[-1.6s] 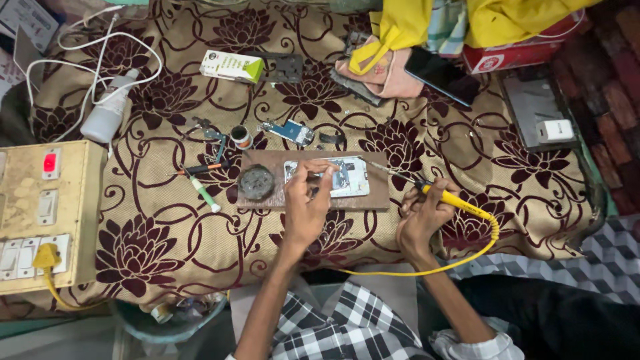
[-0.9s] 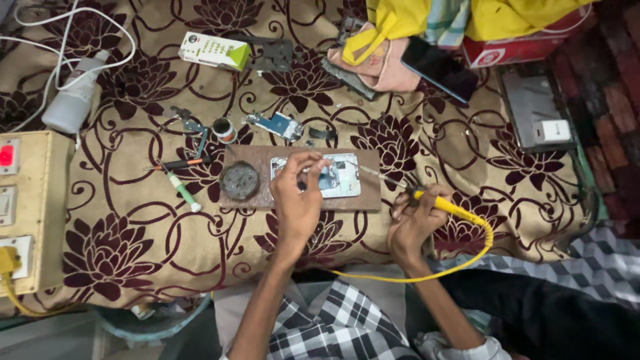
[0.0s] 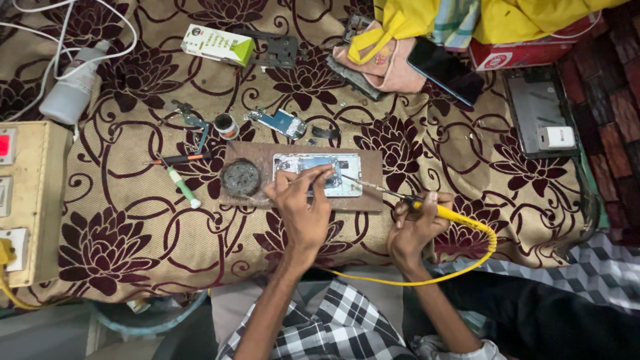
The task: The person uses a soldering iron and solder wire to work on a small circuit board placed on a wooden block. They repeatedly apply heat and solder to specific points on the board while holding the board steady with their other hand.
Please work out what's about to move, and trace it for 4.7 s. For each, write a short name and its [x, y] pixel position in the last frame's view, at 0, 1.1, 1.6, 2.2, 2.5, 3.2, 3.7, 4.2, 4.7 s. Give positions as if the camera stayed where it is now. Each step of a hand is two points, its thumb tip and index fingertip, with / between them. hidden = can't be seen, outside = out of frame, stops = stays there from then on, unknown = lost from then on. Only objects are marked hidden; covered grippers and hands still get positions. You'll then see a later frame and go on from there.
yellow soldering iron: [418, 204] [415, 208] [415, 205] [412, 207] stops
thin solder wire: [316, 178] [314, 187] [314, 185] [311, 186] [313, 190] [314, 191] [312, 190] [310, 191] [287, 179]
left hand: [326, 174]/[330, 168] [322, 182]/[331, 175] [326, 181]/[331, 171] [324, 182]/[333, 175] [325, 183]/[333, 176] [325, 183]/[332, 174] [321, 184]/[331, 175] [322, 181]/[328, 173] [316, 166]/[315, 159]
right hand: [436, 195]/[428, 201] [431, 197]/[428, 207] [428, 195]/[423, 206] [426, 194]/[426, 206] [427, 197]/[425, 208] [426, 195]/[425, 207] [424, 196]/[423, 209] [407, 192]/[413, 206] [412, 192]/[417, 211]

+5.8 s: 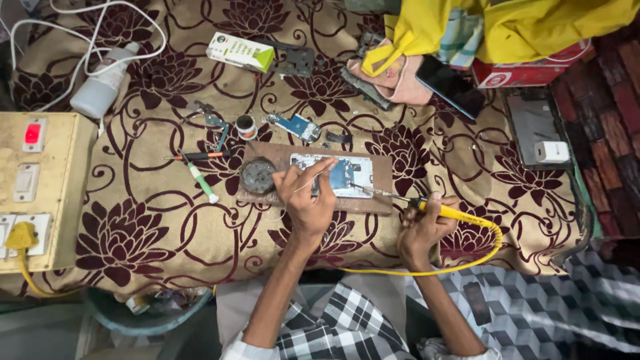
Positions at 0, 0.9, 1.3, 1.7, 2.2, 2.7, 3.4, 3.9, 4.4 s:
yellow soldering iron: [423, 205] [419, 195] [417, 150] [410, 152] [430, 172] [433, 176] [448, 186] [459, 183] [444, 188]
thin solder wire: [306, 183] [300, 185] [301, 185] [295, 185] [295, 192] [300, 180] [302, 191] [299, 166] [303, 186]
left hand: [329, 168]/[331, 158] [332, 166]/[332, 157] [331, 165]/[330, 156] [330, 163]/[329, 155] [334, 167]/[335, 157] [333, 165]/[334, 158] [333, 172]/[333, 163] [339, 165]/[334, 161] [345, 164]/[343, 160]
right hand: [439, 192]/[436, 204] [431, 180]/[432, 197] [411, 136]/[415, 143] [391, 148]/[406, 148] [428, 154]/[425, 166] [432, 158]/[430, 176] [471, 182]/[455, 192] [484, 182]/[459, 191] [463, 189]/[447, 189]

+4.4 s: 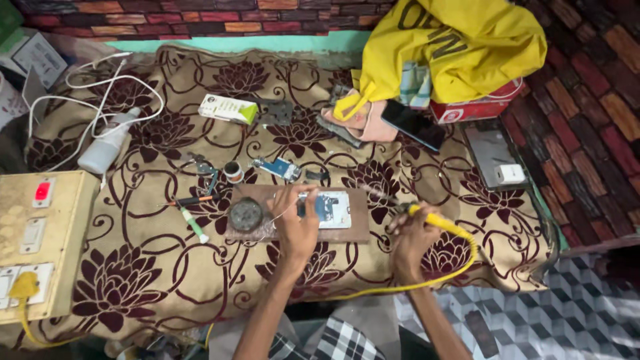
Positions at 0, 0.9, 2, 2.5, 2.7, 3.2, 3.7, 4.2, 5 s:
yellow soldering iron: [412, 209] [395, 214] [395, 217] [394, 218] [397, 216] stops
thin solder wire: [280, 214] [307, 224] [303, 224] [304, 228] [306, 226] [302, 227] [297, 229] [292, 231] [311, 235]
left hand: [317, 192]/[315, 189] [317, 200]/[317, 196] [312, 205]/[314, 200] [305, 211]/[313, 203] [308, 220]/[313, 204] [305, 216]/[313, 203] [308, 213]/[311, 200] [296, 206]/[299, 198] [309, 214]/[315, 198]
right hand: [428, 208]/[415, 210] [409, 212]/[401, 213] [408, 210]/[401, 216] [405, 208]/[401, 219] [407, 207]/[401, 217] [410, 209]/[406, 219] [417, 213]/[406, 212] [415, 213]/[407, 213] [410, 214]/[403, 209]

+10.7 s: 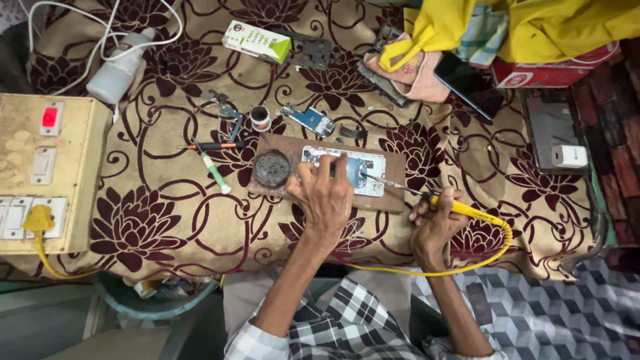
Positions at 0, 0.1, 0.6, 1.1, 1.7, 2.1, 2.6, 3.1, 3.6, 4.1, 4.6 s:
thin solder wire: [345, 210] [346, 206] [342, 200] [319, 224] [300, 217] [289, 233] [290, 222] [298, 217] [307, 219] [312, 225] [313, 222]
left hand: [340, 177]/[343, 155] [341, 180]/[343, 156] [340, 164]/[346, 150] [336, 185]/[333, 181] [310, 197]/[318, 193] [320, 195]/[318, 194] [303, 189]/[304, 183] [310, 178]/[304, 175] [304, 188]/[311, 177] [302, 191]/[312, 174] [304, 185]/[311, 174]
right hand: [453, 189]/[439, 199] [453, 192]/[440, 200] [457, 190]/[442, 196] [462, 198]/[447, 194] [455, 195]/[444, 200] [453, 193]/[445, 196] [459, 193]/[446, 195] [460, 194]/[449, 198] [456, 191]/[444, 200] stops

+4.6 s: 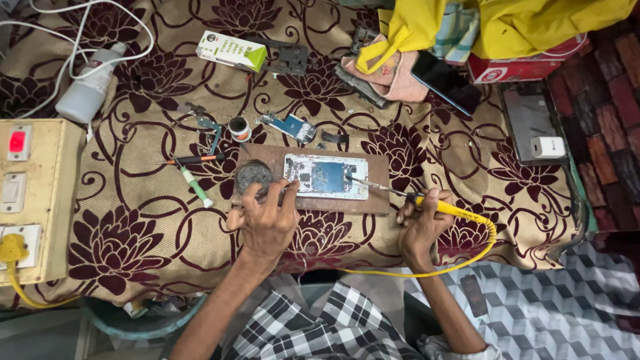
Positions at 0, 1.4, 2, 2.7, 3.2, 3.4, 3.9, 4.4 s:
thin solder wire: [297, 235] [300, 240] [298, 231] [296, 233] [295, 227] [291, 230] [301, 203] [301, 195]
left hand: [286, 197]/[292, 186] [288, 192]/[294, 183] [286, 197]/[293, 185] [287, 199]/[294, 185] [288, 195]/[294, 184] [305, 195]/[315, 189] [321, 180]/[341, 175] [325, 162]/[342, 164]
right hand: [436, 191]/[428, 201] [432, 193]/[427, 202] [432, 194]/[424, 204] [433, 194]/[426, 203] [432, 193]/[425, 201] [441, 193]/[434, 201] [451, 192]/[440, 199] [451, 194]/[437, 201]

